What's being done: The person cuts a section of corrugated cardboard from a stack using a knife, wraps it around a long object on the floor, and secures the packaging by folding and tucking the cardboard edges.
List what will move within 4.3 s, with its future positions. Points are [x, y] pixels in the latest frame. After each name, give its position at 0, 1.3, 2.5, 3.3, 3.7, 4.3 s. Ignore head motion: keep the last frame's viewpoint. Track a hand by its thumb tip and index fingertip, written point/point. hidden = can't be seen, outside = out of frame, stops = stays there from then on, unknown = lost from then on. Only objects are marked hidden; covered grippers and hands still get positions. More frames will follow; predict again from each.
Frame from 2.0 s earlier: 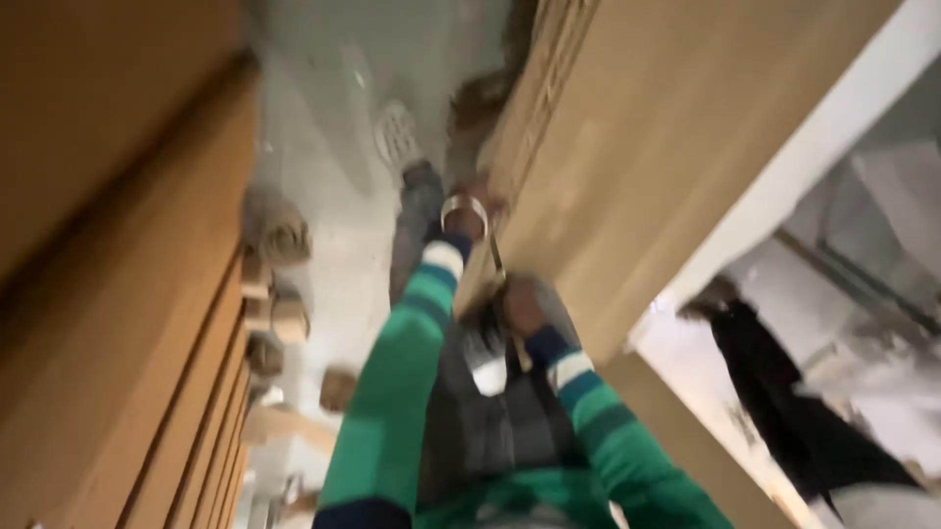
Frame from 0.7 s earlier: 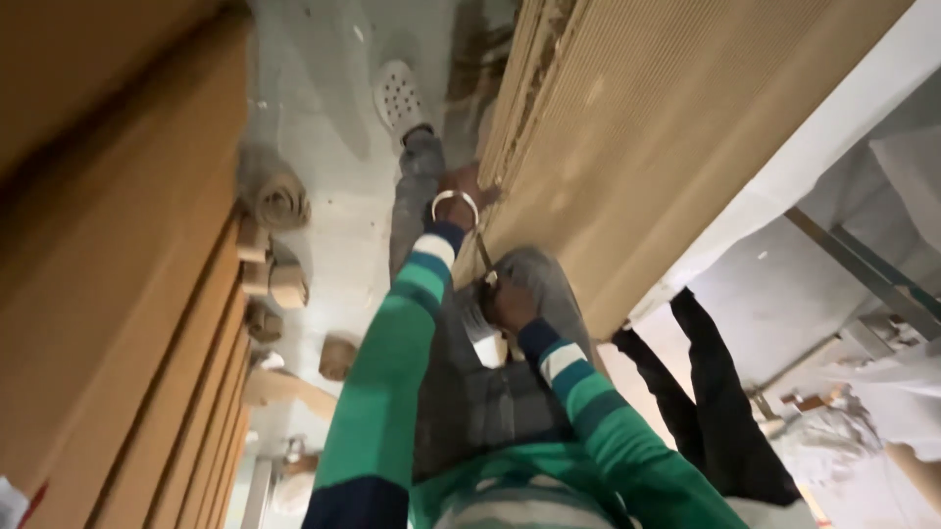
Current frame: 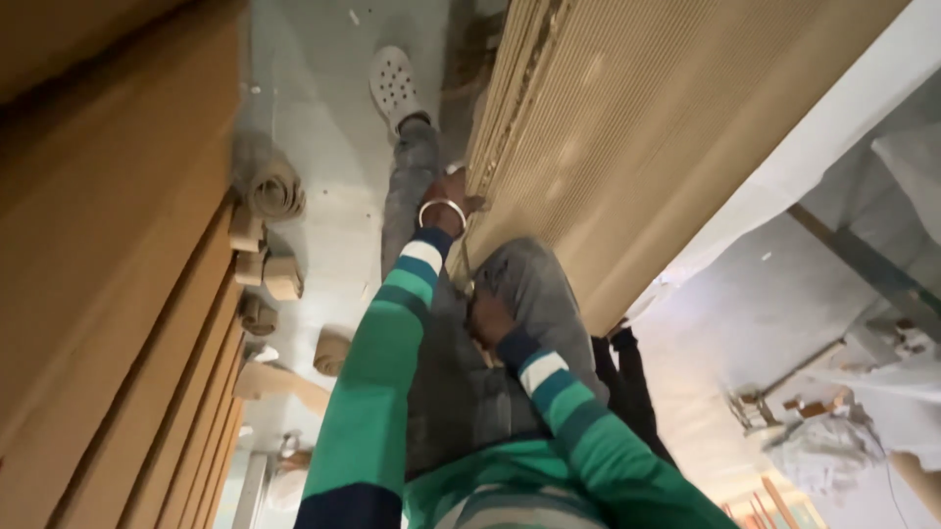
long knife with pale wooden handle: [470, 288] [492, 279] [459, 301] [463, 313] [465, 318] [452, 330]
folded stack of corrugated cardboard sheets: [654, 118] [625, 148] [606, 183] stops
left hand: [484, 201]/[470, 172] [468, 217]/[460, 203] [476, 225]/[457, 206] [468, 243]/[457, 224] [465, 252]/[454, 229] [456, 264]/[448, 245]
right hand: [466, 306]/[474, 280] [466, 250]/[468, 245] [453, 312]/[467, 301] [464, 295]/[472, 288] [463, 329]/[471, 311] [457, 319]/[463, 312]

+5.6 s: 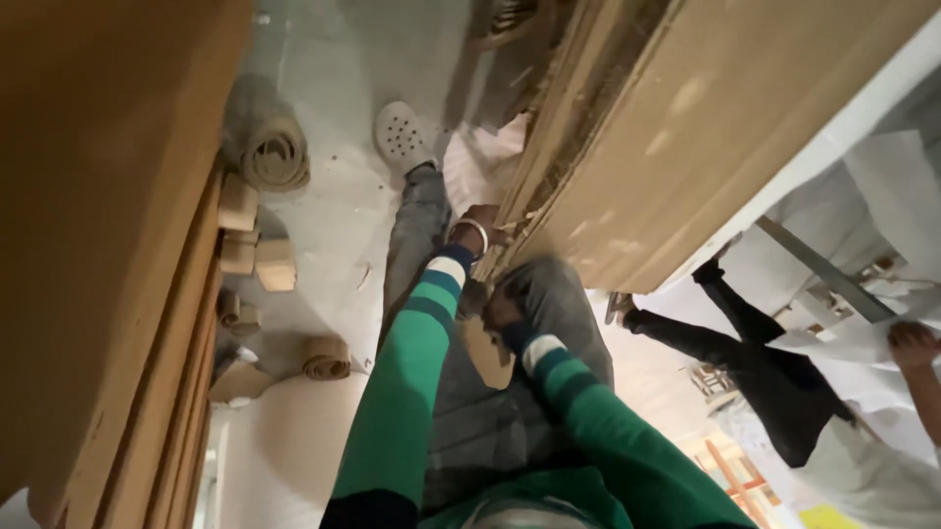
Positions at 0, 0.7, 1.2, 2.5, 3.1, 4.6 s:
long knife with pale wooden handle: [490, 316] [472, 317] [470, 326] [560, 423] [588, 382] outside
folded stack of corrugated cardboard sheets: [706, 118] [716, 117] [693, 144] [902, 325] outside hidden
bunch of thin cardboard offcut strips: [562, 110] [540, 49] outside stops
left hand: [508, 239]/[500, 219] [516, 143]/[503, 110] [584, 169]/[554, 145] [865, 360]/[857, 317] unknown
right hand: [486, 315]/[490, 309] [465, 326]/[464, 328] [464, 333]/[459, 344] [557, 420]/[553, 410] [632, 377]/[631, 354] outside

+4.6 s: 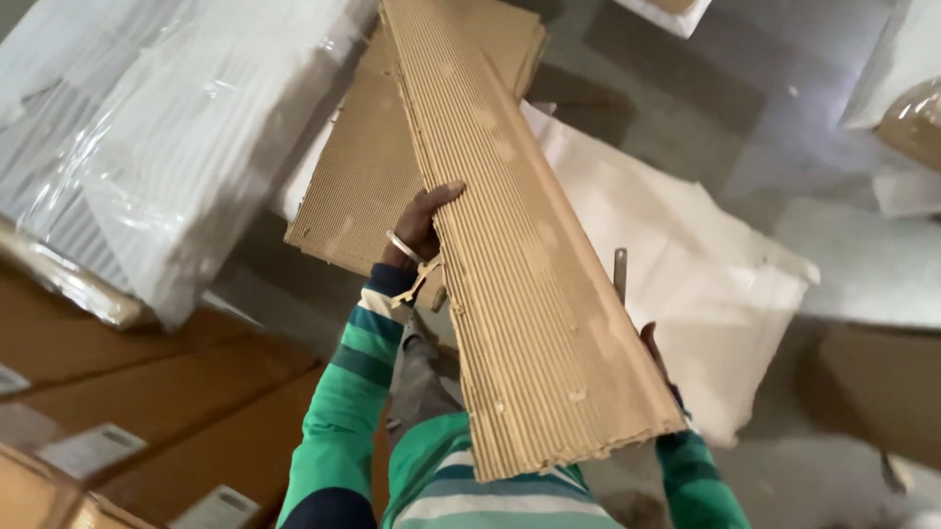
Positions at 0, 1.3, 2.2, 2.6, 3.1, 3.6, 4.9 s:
long knife with pale wooden handle: [622, 287] [448, 292] [454, 274] [488, 281] [484, 224] [482, 228] hidden
folded stack of corrugated cardboard sheets: [507, 242] [363, 185] [408, 118] [420, 128] [422, 129] [421, 133] [419, 141]
left hand: [456, 192]/[472, 192] [303, 187]/[307, 190] [316, 146]/[301, 124] [328, 178]/[314, 165] [349, 161]/[342, 155] [358, 172]/[323, 145] [328, 261]/[320, 243]
right hand: [644, 367]/[637, 351] [424, 297]/[443, 280] [438, 284]/[464, 274] [476, 283]/[482, 280] [470, 224]/[483, 222] [473, 230]/[486, 231] [572, 295]/[587, 293]

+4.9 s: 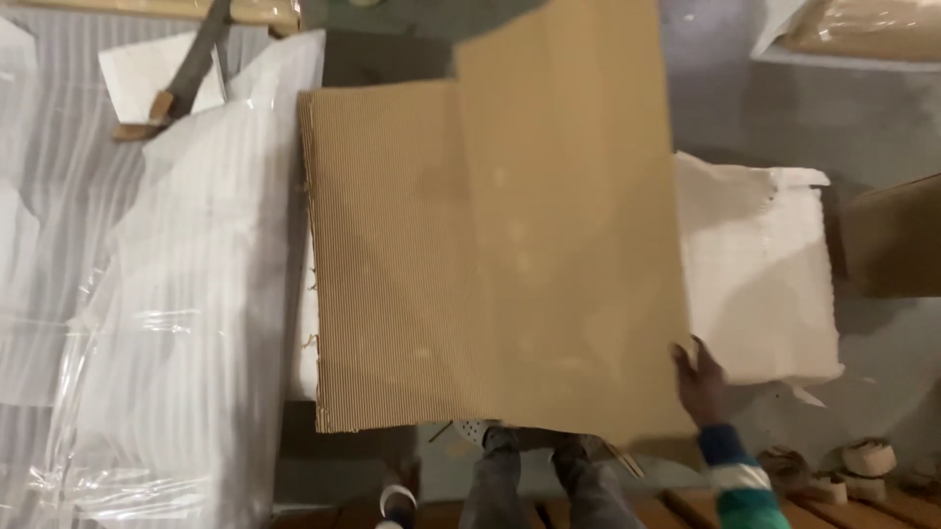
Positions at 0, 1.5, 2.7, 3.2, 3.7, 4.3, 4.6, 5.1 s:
single corrugated cardboard sheet: [576, 228] outside outside outside outside stops
left hand: [385, 436]/[365, 419] [684, 484]/[663, 471] [849, 411]/[821, 408] [927, 435]/[899, 427] outside/[930, 441] outside outside outside
right hand: [672, 351]/[683, 337] outside outside outside outside outside outside outside

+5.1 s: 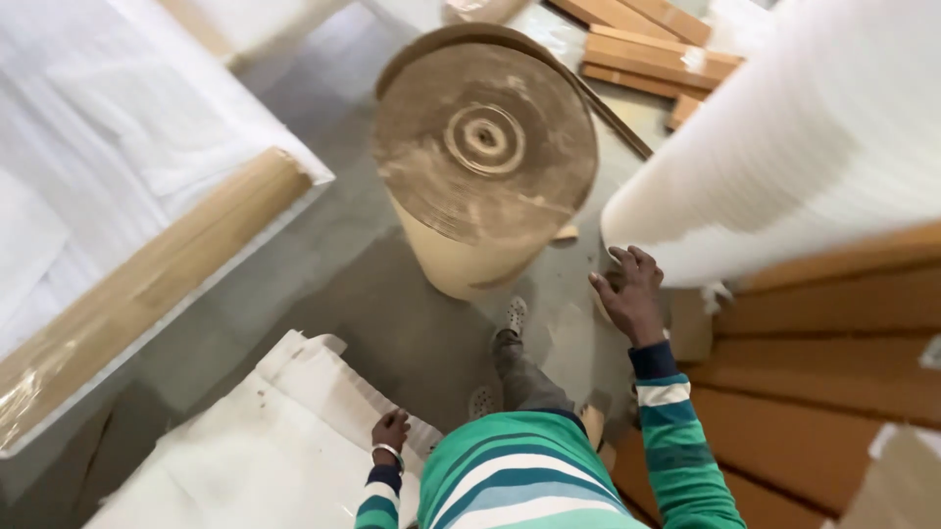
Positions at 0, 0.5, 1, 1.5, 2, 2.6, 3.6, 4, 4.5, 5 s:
large roll of corrugated cardboard: [482, 162] [494, 173] [506, 189] [516, 201] [511, 202] [522, 179] [492, 178] [510, 174] [558, 151] [552, 149]
left hand: [405, 403]/[405, 403] [375, 222]/[372, 218] [388, 55]/[359, 42] [393, 66]/[391, 79] [392, 77]/[391, 93] [386, 181]/[389, 206] [360, 250]/[312, 246] [372, 279]/[371, 288] [321, 389]/[297, 381] [290, 345]/[286, 344]
right hand: [593, 279]/[612, 251] [536, 177]/[563, 153] [541, 170]/[558, 155] [538, 168]/[554, 152] [523, 204]/[570, 206] [584, 155]/[614, 138] [551, 183]/[583, 157] [578, 106]/[596, 85] [555, 114]/[555, 69] [597, 153]/[612, 124]

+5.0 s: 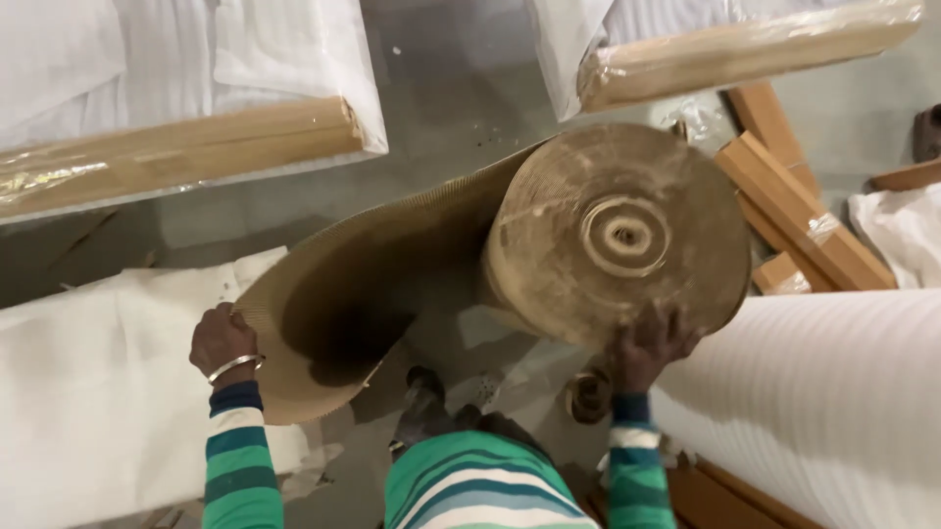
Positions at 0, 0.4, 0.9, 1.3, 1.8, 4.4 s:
large roll of corrugated cardboard: [610, 247] [671, 277] [669, 289] [664, 299] [648, 315] [657, 267]
left hand: [236, 314]/[234, 309] [236, 361]/[233, 357] [248, 394]/[240, 397] [275, 393]/[269, 392] [289, 411]/[282, 409] [415, 367]/[422, 350]
right hand: [622, 318]/[655, 301] [746, 311]/[762, 298] [728, 291]/[746, 274] [619, 351]/[652, 323] [383, 498]/[369, 474] outside

